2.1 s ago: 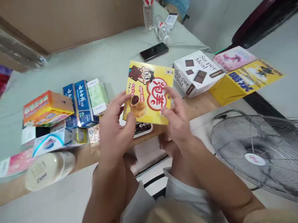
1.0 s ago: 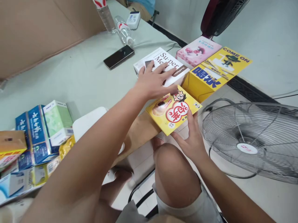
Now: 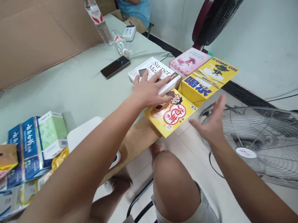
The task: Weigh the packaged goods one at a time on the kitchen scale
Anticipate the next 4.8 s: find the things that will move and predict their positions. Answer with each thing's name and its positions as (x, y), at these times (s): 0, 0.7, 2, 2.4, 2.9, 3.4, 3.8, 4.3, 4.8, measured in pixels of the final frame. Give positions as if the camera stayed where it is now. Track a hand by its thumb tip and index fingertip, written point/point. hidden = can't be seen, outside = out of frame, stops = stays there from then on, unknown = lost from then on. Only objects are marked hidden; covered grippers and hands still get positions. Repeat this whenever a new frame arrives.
orange wrapped pack: (7, 160) (7, 160) (7, 160) (7, 160) (7, 160) outside outside (69, 147) (72, 148)
right hand: (186, 121)/(219, 95) (194, 120)/(216, 92) (156, 187)/(207, 206) outside outside outside outside (89, 154)/(84, 142) (98, 143)/(98, 126)

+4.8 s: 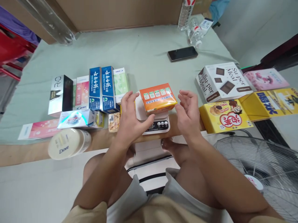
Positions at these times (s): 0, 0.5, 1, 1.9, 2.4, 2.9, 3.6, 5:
orange wrapped pack: (157, 99) (158, 98) (159, 96) (270, 30) (250, 50) (237, 63) (241, 62) hidden
left hand: (153, 116)/(141, 95) (155, 118)/(140, 89) (159, 109)/(146, 83) (268, 39)/(257, 29) unknown
right hand: (175, 105)/(180, 93) (165, 107)/(170, 95) (169, 108)/(173, 96) (231, 108)/(244, 97) (263, 94)/(278, 82) (255, 58)/(259, 51) (251, 61)/(245, 67) (87, 135)/(83, 119)

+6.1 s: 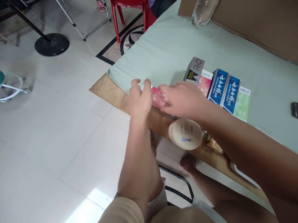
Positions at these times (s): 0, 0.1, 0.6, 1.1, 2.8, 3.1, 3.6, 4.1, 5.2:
pink toothpaste box: (158, 98) (157, 98) (136, 75) outside hidden outside outside outside outside
left hand: (147, 79)/(144, 82) (145, 79)/(144, 84) (97, 87)/(90, 76) (271, 129)/(262, 139) unknown
right hand: (163, 103)/(163, 96) (164, 105)/(163, 97) (151, 98)/(147, 73) outside outside outside outside outside (187, 97)/(181, 91)

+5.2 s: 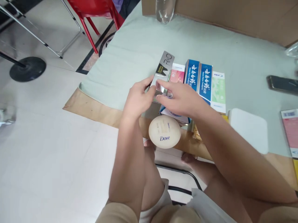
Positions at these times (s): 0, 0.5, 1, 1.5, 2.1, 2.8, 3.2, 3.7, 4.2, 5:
yellow cream puff box: (296, 168) (296, 168) (296, 168) (296, 168) (296, 168) (296, 168) (296, 168) (296, 168) outside outside
silver and black RO box: (162, 74) outside (267, 129) (265, 124) outside outside stops
left hand: (153, 87)/(160, 82) outside (276, 140)/(267, 130) (272, 156)/(278, 143) outside outside outside outside outside (266, 139)/(256, 146)
right hand: (158, 97)/(152, 92) outside (285, 162)/(281, 146) (285, 166)/(297, 150) outside outside outside outside outside outside

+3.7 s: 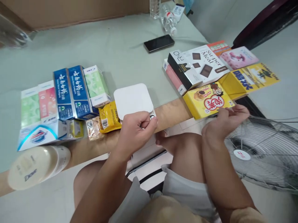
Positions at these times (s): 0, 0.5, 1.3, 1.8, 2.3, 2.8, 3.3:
light green toothpaste box: (97, 86) (97, 86) (97, 86) (97, 86) (101, 83) (97, 82) (119, 79)
left hand: (153, 119)/(140, 131) (156, 117)/(144, 129) (97, 125)/(92, 137) (94, 119)/(96, 110) (105, 107)/(106, 95) (107, 90)/(114, 93) (113, 96)/(125, 92)
right hand: (219, 111)/(234, 109) (215, 108)/(222, 107) (144, 125)/(144, 122) (107, 108)/(98, 98) (117, 100)/(110, 98) (113, 95)/(106, 96) (126, 96)/(127, 92)

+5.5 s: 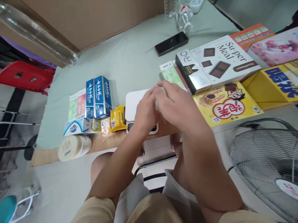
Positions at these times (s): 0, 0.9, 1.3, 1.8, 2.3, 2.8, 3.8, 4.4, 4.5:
light green toothpaste box: (172, 76) (168, 83) stops
yellow snack packet: (118, 118) (118, 118) (109, 123) (106, 123) (105, 124) (128, 107) (161, 94) (159, 99) (158, 97)
left hand: (163, 102)/(165, 93) (114, 111)/(113, 106) (101, 123)/(104, 120) (97, 124)/(100, 122) (81, 131)/(90, 125) (108, 123)/(114, 111) (138, 119)/(139, 111) (124, 118)/(135, 112) (123, 119)/(134, 112)
right hand: (156, 87)/(153, 90) (117, 113)/(120, 109) (134, 110)/(138, 99) (117, 128)/(114, 112) (112, 125)/(105, 121) (128, 114)/(122, 110) (157, 103)/(157, 101) (154, 110)/(154, 109) (153, 109)/(154, 108)

